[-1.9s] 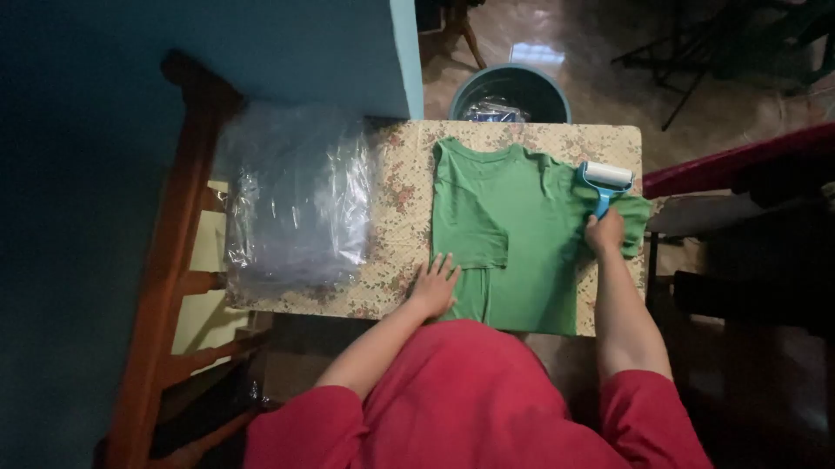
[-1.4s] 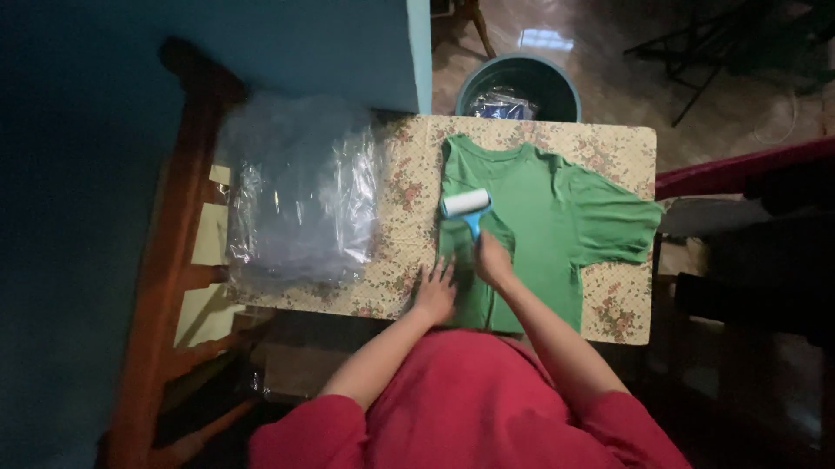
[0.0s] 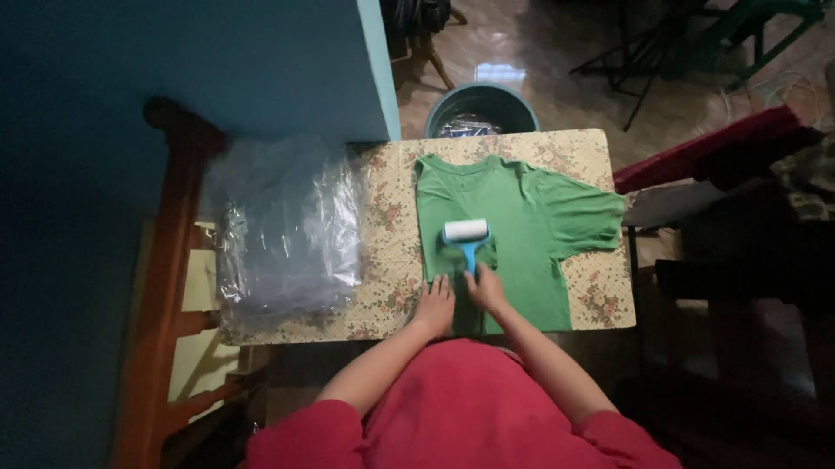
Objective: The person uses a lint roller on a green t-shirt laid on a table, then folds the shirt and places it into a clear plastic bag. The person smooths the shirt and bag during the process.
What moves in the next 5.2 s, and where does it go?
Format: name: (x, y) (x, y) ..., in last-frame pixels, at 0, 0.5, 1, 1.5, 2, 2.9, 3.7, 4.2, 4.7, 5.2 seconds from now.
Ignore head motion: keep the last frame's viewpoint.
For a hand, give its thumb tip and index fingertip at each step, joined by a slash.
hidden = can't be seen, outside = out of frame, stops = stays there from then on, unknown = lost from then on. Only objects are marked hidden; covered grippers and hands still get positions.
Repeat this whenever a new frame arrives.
blue lint roller with white roll: (467, 245) (478, 271) (460, 257) (518, 214) (531, 207) (523, 127) (568, 244) (561, 267) (475, 215) (441, 257)
green t-shirt: (504, 244) (504, 244) (504, 244) (504, 244) (496, 236) (498, 223) stops
left hand: (453, 318)/(451, 290) (457, 325)/(463, 288) (452, 323)/(452, 303) (458, 290)/(453, 265) (459, 275)/(448, 243) (453, 200)/(446, 165) (467, 334)/(478, 308) (456, 335)/(455, 328) (446, 320)/(443, 318) (428, 320)/(411, 279)
right hand: (464, 273)/(474, 263) (476, 300)/(485, 295) (461, 286)/(468, 283) (521, 246)/(527, 239) (534, 235)/(541, 218) (525, 153)/(533, 139) (549, 270)/(563, 267) (553, 297)/(564, 293) (470, 236)/(479, 234) (443, 285)/(453, 284)

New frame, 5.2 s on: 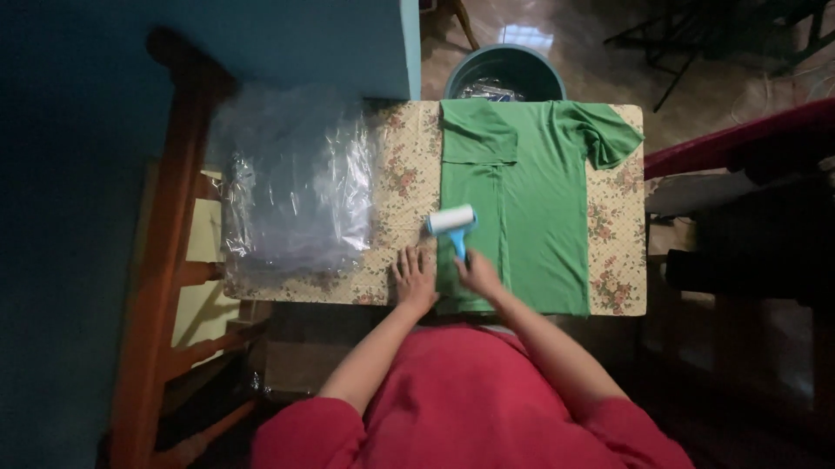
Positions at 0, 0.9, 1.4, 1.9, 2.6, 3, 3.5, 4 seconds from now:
blue lint roller with white roll: (454, 231) (463, 207) (495, 267) (536, 206) (571, 223) (571, 248) (571, 267) (454, 193)
left hand: (436, 295)/(423, 251) (446, 304)/(430, 256) (432, 319)/(447, 275) (436, 311)/(444, 300) (435, 270)/(429, 256) (432, 293)/(432, 293) (435, 318)/(429, 310) (460, 209)/(450, 209)
right hand: (454, 260)/(463, 260) (458, 233)/(468, 226) (497, 299)/(504, 292) (531, 233)/(541, 226) (554, 252)/(567, 246) (558, 280)/(568, 277) (565, 302)/(579, 296) (458, 236)/(467, 225)

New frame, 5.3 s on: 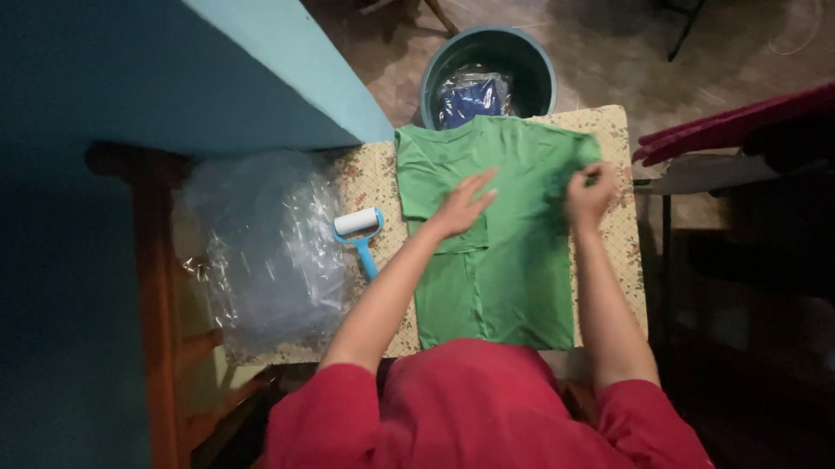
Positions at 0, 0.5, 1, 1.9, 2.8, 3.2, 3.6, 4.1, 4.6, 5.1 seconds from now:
blue lint roller with white roll: (360, 238) (360, 238) (360, 238) (360, 238) (360, 238) (360, 238) (371, 231) (502, 233) (571, 212) (577, 218)
green t-shirt: (497, 232) (483, 244) (476, 247) (462, 239) (455, 235) (455, 240) (453, 236) stops
left hand: (493, 195)/(496, 173) (527, 174)/(526, 163) (505, 162)/(501, 144) (462, 302)/(461, 299) (432, 321)/(426, 318) (407, 311)/(397, 303) (392, 261)/(377, 247) (457, 264)/(450, 256) (398, 224)/(382, 219) (399, 214)/(396, 196)
right hand: (582, 178)/(585, 173) (511, 226)/(536, 201) (539, 311)/(546, 305) (488, 348)/(494, 342) (497, 311)/(500, 289) (500, 325)/(498, 312) (450, 303)/(455, 287) (486, 260)/(498, 257) (563, 217)/(595, 197) (456, 172)/(446, 157)

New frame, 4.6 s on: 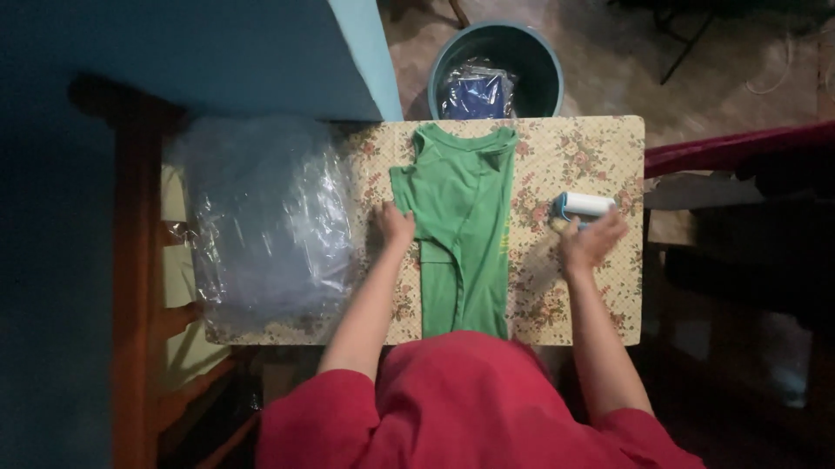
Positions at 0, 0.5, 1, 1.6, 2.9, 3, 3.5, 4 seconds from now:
left hand: (409, 211)/(392, 205) (413, 202)/(412, 183) (399, 206)/(385, 185) (449, 279)/(442, 282) (444, 322)/(450, 310) (441, 318)/(439, 300) (447, 333)/(448, 322) (437, 327)/(437, 329)
right hand: (576, 222)/(612, 206) (476, 164)/(467, 148) (486, 156)/(476, 134) (489, 253)/(506, 224) (499, 316)/(496, 314) (501, 315)/(496, 312) (495, 334)/(493, 328) (539, 296)/(562, 283)

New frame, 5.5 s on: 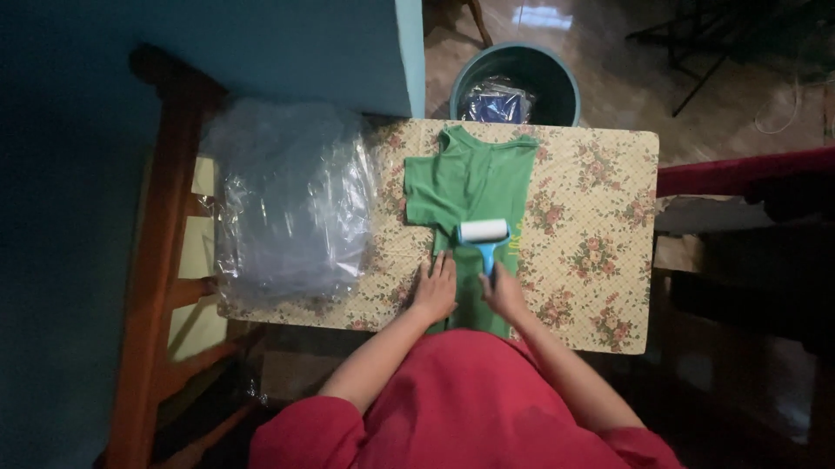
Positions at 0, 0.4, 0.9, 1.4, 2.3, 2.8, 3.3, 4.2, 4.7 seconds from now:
blue lint roller with white roll: (485, 245) (492, 171) (463, 174) (440, 225) (461, 173) (430, 199) (561, 186) (599, 228) (599, 228)
left hand: (455, 306)/(452, 263) (452, 266)/(447, 233) (439, 261)/(437, 234) (432, 269)/(434, 241) (432, 269)/(431, 237) (431, 269)/(431, 243) (410, 222)/(396, 218) (478, 256)/(485, 247) (463, 263)/(470, 260)
right hand: (478, 276)/(489, 272) (482, 199)/(494, 192) (459, 202)/(471, 198) (447, 256)/(454, 247) (457, 199)/(469, 195) (432, 233)/(444, 225) (550, 211)/(558, 213) (529, 221)/(541, 217) (494, 233)/(493, 193)

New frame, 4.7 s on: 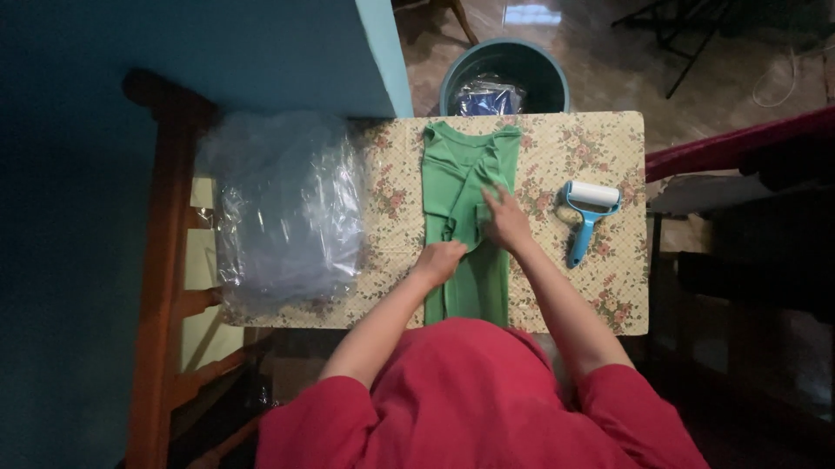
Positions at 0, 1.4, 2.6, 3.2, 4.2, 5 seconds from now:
blue lint roller with white roll: (590, 211) (590, 211) (590, 211) (499, 218) (492, 183) (436, 143)
left hand: (457, 258)/(464, 254) (427, 250)/(426, 256) (440, 259)/(434, 248) (472, 294)/(477, 265) (457, 309)/(460, 269) (453, 303)/(448, 265)
right hand: (483, 225)/(479, 185) (473, 254)/(464, 247) (541, 238)/(568, 224) (496, 249)/(506, 241) (484, 205)/(494, 198) (440, 163)/(446, 159)

